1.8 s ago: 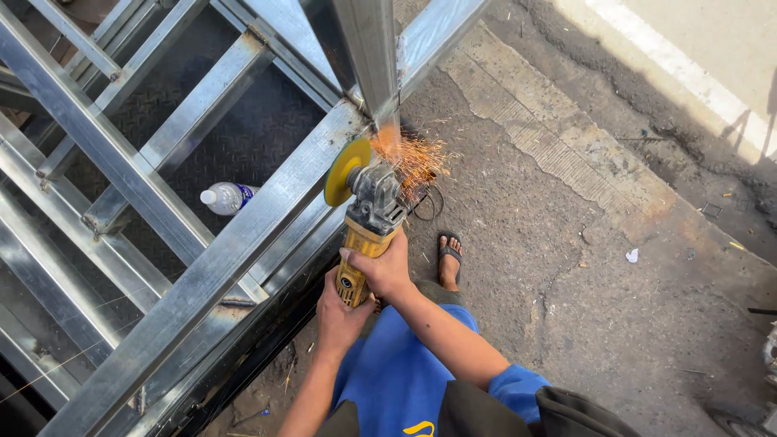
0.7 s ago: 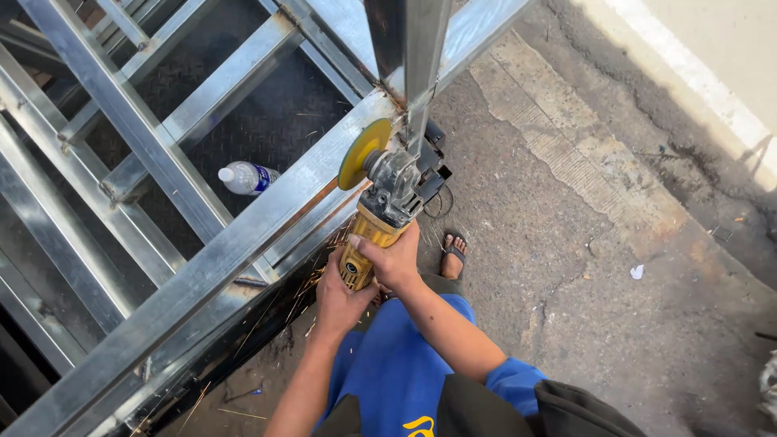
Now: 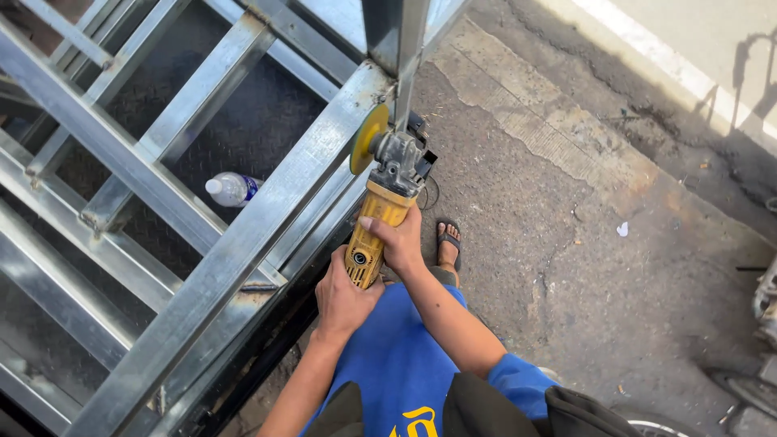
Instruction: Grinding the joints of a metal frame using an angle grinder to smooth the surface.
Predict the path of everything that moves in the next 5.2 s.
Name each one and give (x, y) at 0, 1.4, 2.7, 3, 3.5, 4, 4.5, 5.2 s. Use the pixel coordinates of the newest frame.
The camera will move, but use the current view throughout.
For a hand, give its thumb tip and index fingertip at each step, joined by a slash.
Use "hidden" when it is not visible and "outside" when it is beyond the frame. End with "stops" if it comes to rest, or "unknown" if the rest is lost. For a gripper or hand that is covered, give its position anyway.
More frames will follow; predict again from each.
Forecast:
yellow angle grinder: (386, 198) (396, 183) (393, 189) (394, 191) (389, 195) (389, 193) (385, 194) (402, 191)
left hand: (377, 281)/(348, 247) (389, 266)/(360, 232) (389, 273)/(360, 239) (386, 273)/(359, 241) (388, 276)/(361, 245) (391, 275)/(361, 244) (390, 274)/(360, 244) (394, 276)/(367, 245)
right hand: (357, 223)/(375, 199) (373, 201)/(391, 183) (371, 210)/(391, 187) (371, 210)/(390, 189) (367, 217)/(386, 194) (370, 216)/(389, 192) (367, 221)/(383, 194) (381, 209)/(400, 192)

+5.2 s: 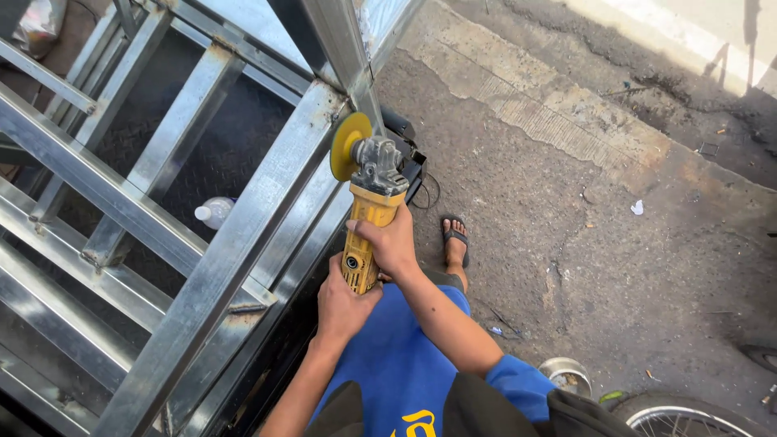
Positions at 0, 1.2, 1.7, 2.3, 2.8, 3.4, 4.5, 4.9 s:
yellow angle grinder: (374, 202) (371, 198) (356, 221) (367, 204) (366, 195) stops
left hand: (376, 287)/(349, 258) (375, 282)/(349, 252) (370, 293)/(335, 267) (376, 281)/(343, 254) (376, 277)/(343, 249) (380, 278)/(346, 253) (400, 266)/(358, 247) (398, 266)/(357, 246)
right hand: (350, 223)/(370, 203) (351, 222)/(369, 197) (331, 253)/(346, 220) (342, 227)/(355, 211) (339, 221)/(353, 203) (343, 225)/(355, 203) (358, 222)/(368, 196) (357, 224)/(368, 196)

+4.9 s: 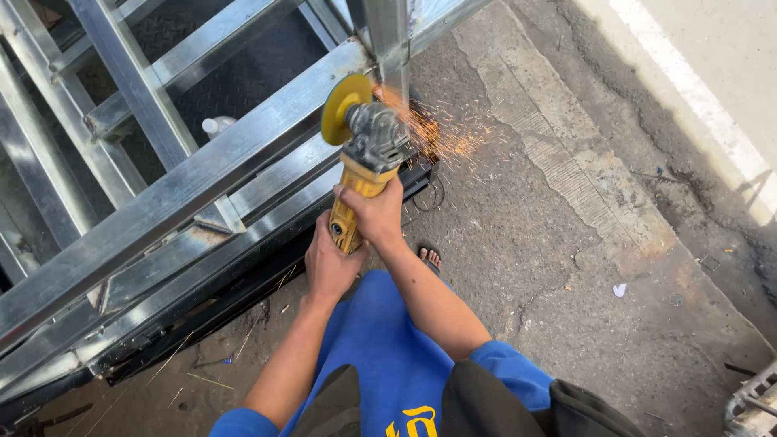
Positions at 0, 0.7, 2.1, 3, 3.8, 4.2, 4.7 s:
yellow angle grinder: (363, 169) (365, 172) (376, 173) (338, 179) (366, 208) (355, 180) (372, 167)
left hand: (364, 243)/(333, 210) (369, 248)/(340, 217) (387, 286)/(391, 240) (374, 288)/(385, 234) (359, 313)/(370, 267) (317, 272)/(326, 220) (331, 238)/(324, 183)
right hand: (339, 189)/(360, 167) (342, 193)/(362, 174) (330, 185)/(379, 163) (288, 190)/(352, 160) (329, 205)/(374, 193) (328, 185)/(362, 179) (346, 163)/(374, 164)

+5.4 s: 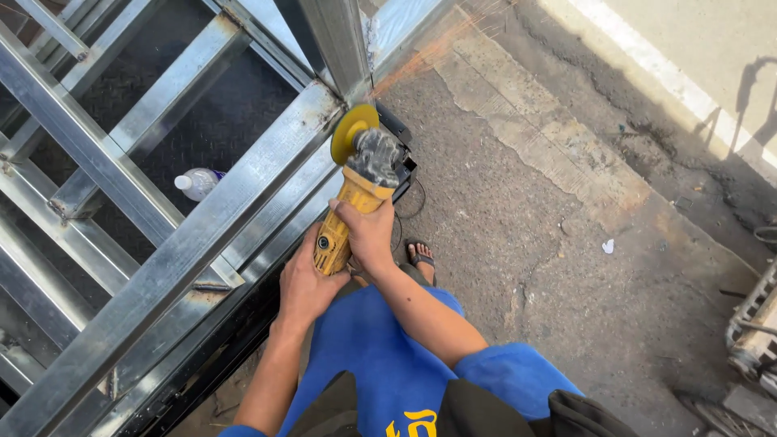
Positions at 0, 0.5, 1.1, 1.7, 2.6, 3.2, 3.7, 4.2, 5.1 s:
left hand: (346, 272)/(321, 222) (335, 275)/(313, 219) (342, 276)/(321, 223) (351, 276)/(327, 226) (350, 275)/(324, 226) (353, 276)/(326, 224) (355, 281)/(325, 233) (356, 279)/(326, 230) (364, 276)/(329, 227)

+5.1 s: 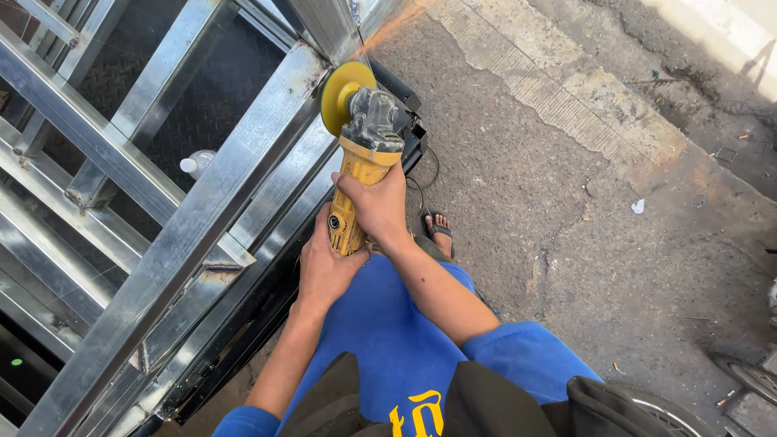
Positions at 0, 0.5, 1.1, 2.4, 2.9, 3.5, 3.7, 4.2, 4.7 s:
yellow angle grinder: (365, 158) (367, 161) (366, 156) (357, 174) (357, 161) (356, 167) (366, 154) (364, 161) (366, 162)
left hand: (369, 249)/(332, 201) (372, 251)/(336, 205) (371, 249)/(334, 202) (361, 260)/(323, 217) (363, 250)/(325, 206) (362, 254)/(324, 209) (362, 245)/(330, 196) (361, 248)/(329, 200) (371, 247)/(336, 203)
right hand: (335, 174)/(363, 158) (340, 176)/(369, 159) (338, 176)/(366, 156) (333, 190)/(353, 172) (337, 173)/(352, 160) (338, 181)/(345, 173) (344, 166)/(366, 159) (336, 173)/(364, 160) (340, 177)/(367, 160)

